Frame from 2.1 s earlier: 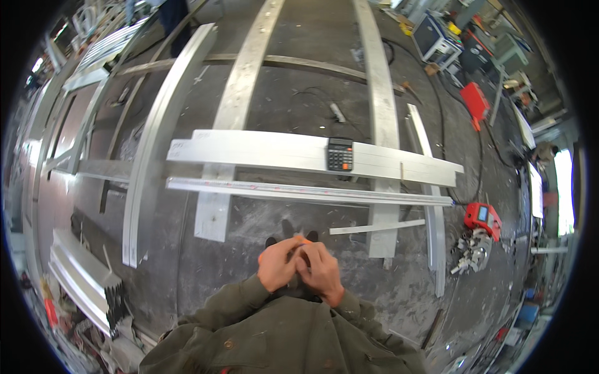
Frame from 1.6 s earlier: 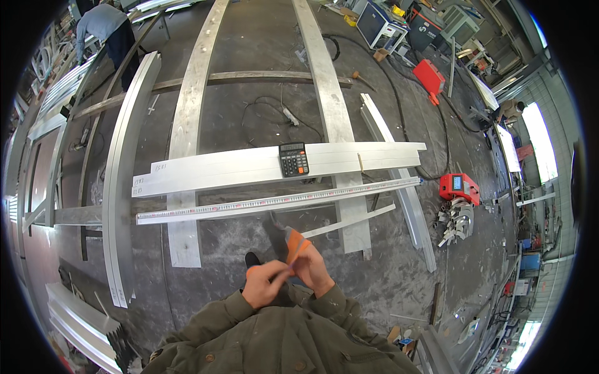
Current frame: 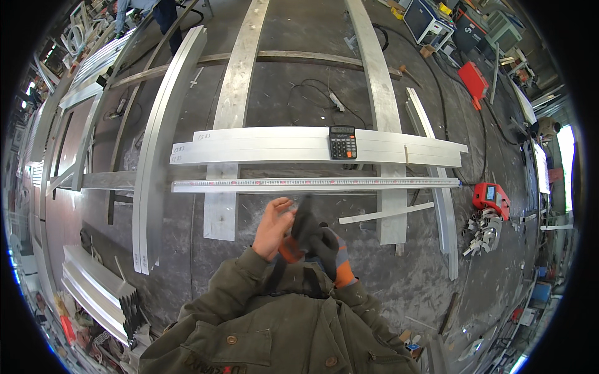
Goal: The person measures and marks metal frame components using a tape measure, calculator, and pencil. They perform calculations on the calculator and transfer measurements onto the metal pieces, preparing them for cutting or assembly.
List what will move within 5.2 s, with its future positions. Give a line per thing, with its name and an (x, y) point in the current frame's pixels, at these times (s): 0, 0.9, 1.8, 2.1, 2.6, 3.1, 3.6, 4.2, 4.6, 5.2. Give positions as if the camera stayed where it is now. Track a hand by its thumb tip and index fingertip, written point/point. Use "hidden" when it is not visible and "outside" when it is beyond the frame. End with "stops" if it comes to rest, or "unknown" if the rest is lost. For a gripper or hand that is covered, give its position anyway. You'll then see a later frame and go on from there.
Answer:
left hand: (287, 217)/(288, 204) (304, 259)/(316, 252) (343, 257)/(347, 260) (363, 274)/(365, 273) (401, 241)/(406, 232) (421, 252)/(427, 245) (404, 245)/(413, 242) (380, 258)/(378, 253) (375, 238)/(382, 240) (371, 249)/(371, 235)
right hand: (314, 240)/(309, 237) (317, 249)/(323, 244) (353, 273)/(355, 270) (370, 288)/(371, 285) (375, 301)/(376, 296) (377, 304)/(381, 299) (366, 312)/(369, 307) (372, 282)/(369, 272) (365, 281)/(364, 281) (465, 253)/(483, 228)

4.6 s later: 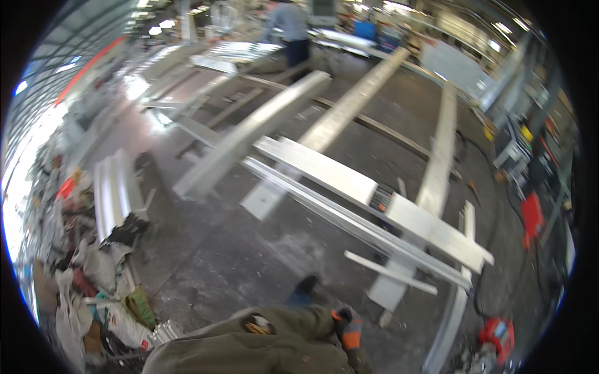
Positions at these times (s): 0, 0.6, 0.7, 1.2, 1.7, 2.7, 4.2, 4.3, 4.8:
wooden pencil: (431, 233) (431, 233) (431, 233) (431, 233) (431, 233) (417, 230) (364, 268) (368, 273) hidden
black utility knife: hidden hidden hidden hidden hidden hidden (377, 278) (381, 279) (399, 280)
left hand: (369, 292)/(374, 300) (358, 272)/(365, 262) (379, 223)/(385, 208) (503, 194)/(518, 186) (501, 261)/(512, 258) (410, 240)/(412, 240) (376, 274)/(379, 273) (381, 280)/(384, 278) (400, 290)/(401, 286)
right hand: (336, 314)/(335, 314) (442, 304)/(468, 281) (506, 295)/(537, 269) (521, 277)/(533, 256) (521, 270)/(529, 255) (419, 290)/(417, 291) (381, 302)/(379, 304) (385, 304)/(379, 301) (399, 302)/(392, 302)

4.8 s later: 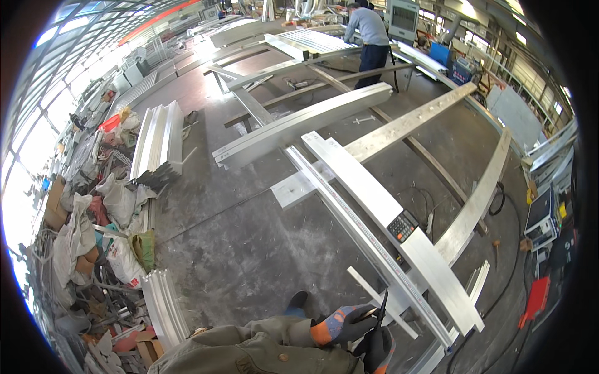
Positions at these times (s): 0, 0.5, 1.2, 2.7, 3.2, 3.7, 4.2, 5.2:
black utility knife: (382, 311) (376, 316) (365, 308) hidden hidden hidden hidden hidden
left hand: (375, 321)/(380, 318) (363, 321)/(376, 317) (366, 301)/(374, 301) (347, 346)/(356, 342) (357, 355)/(362, 357) (356, 359)/(362, 359) (353, 355)/(361, 352) (349, 361)/(361, 353)
right hand: (372, 332)/(366, 329) (364, 331)/(358, 324) (354, 333)/(350, 333) (366, 363)/(363, 354) (370, 373)/(369, 365) (365, 371)/(366, 362) (362, 370)/(362, 363) outside/(368, 363)

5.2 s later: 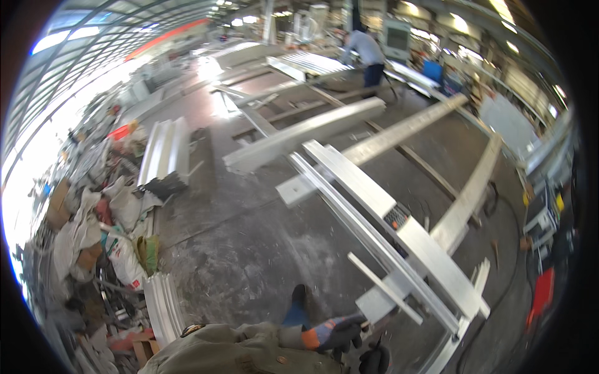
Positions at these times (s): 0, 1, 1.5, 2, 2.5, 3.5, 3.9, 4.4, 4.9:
black utility knife: hidden (339, 360) (365, 361) (338, 363) (337, 360) (338, 360) (379, 362) (348, 360) (344, 359)
left hand: (356, 329)/(366, 323) (333, 347)/(335, 352) (328, 348)/(331, 349) (331, 348)/(333, 351) (332, 347)/(339, 349) (334, 346)/(340, 349) (333, 341)/(336, 344) (343, 343)/(343, 345) (345, 345)/(355, 341)
right hand: (368, 350)/(374, 338) (338, 369)/(353, 360) (354, 371)/(362, 364) outside/(349, 365) (335, 373)/(350, 363) (338, 372)/(350, 363) (368, 371)/(376, 363) (349, 369)/(359, 361) (342, 371)/(355, 362)

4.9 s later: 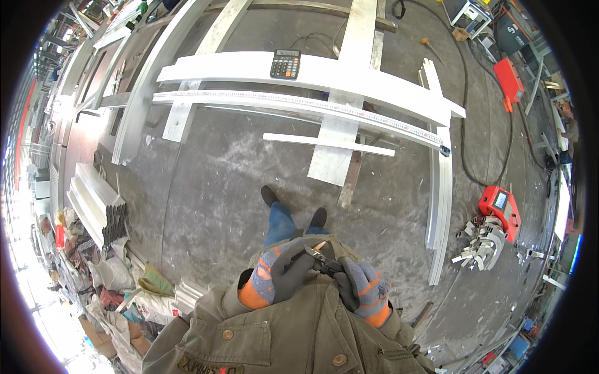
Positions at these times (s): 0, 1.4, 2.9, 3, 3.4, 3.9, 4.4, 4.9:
wooden pencil: (317, 248) (314, 254) (320, 257) (321, 257) (315, 256) (315, 258) (312, 260) (306, 261)
black utility knife: (328, 264) (324, 269) (331, 270) (334, 270) (326, 272) (326, 272) (367, 259) (387, 251)
left hand: (311, 256)/(321, 241) (302, 263)/(316, 256) (300, 268)/(311, 257) (299, 268)/(310, 257) (302, 266)/(311, 255) (305, 266)/(311, 256) (299, 269)/(308, 260) (293, 268)/(304, 261)
right hand: (336, 277)/(342, 261) (334, 282)/(337, 268) (349, 275)/(355, 263) (359, 269)/(365, 258) (341, 280)/(340, 269) (336, 282)/(337, 269) (365, 269)/(366, 258) (374, 265)/(382, 251)

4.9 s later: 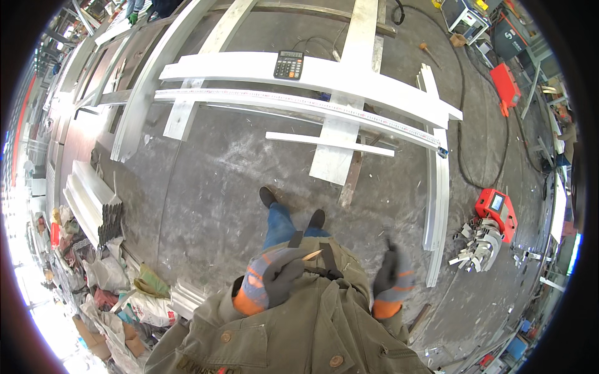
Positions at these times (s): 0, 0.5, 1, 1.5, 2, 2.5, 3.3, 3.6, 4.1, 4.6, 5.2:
black utility knife: (390, 246) (336, 266) (333, 267) (332, 265) (335, 266) (359, 256) (336, 264) (341, 259) (338, 264) stops
left hand: (300, 262)/(309, 255) (304, 263)/(311, 253) (305, 260)/(313, 252) (308, 260)/(315, 250) stops
right hand: (378, 260)/(385, 245) (352, 270)/(355, 257) (341, 277)/(346, 263) (347, 274)/(345, 261) (350, 269)/(350, 257) (356, 265)/(357, 251) (351, 267)/(353, 255) (349, 271)/(351, 258) (350, 271)/(349, 260) (347, 272)/(347, 260) (344, 273)/(346, 261)

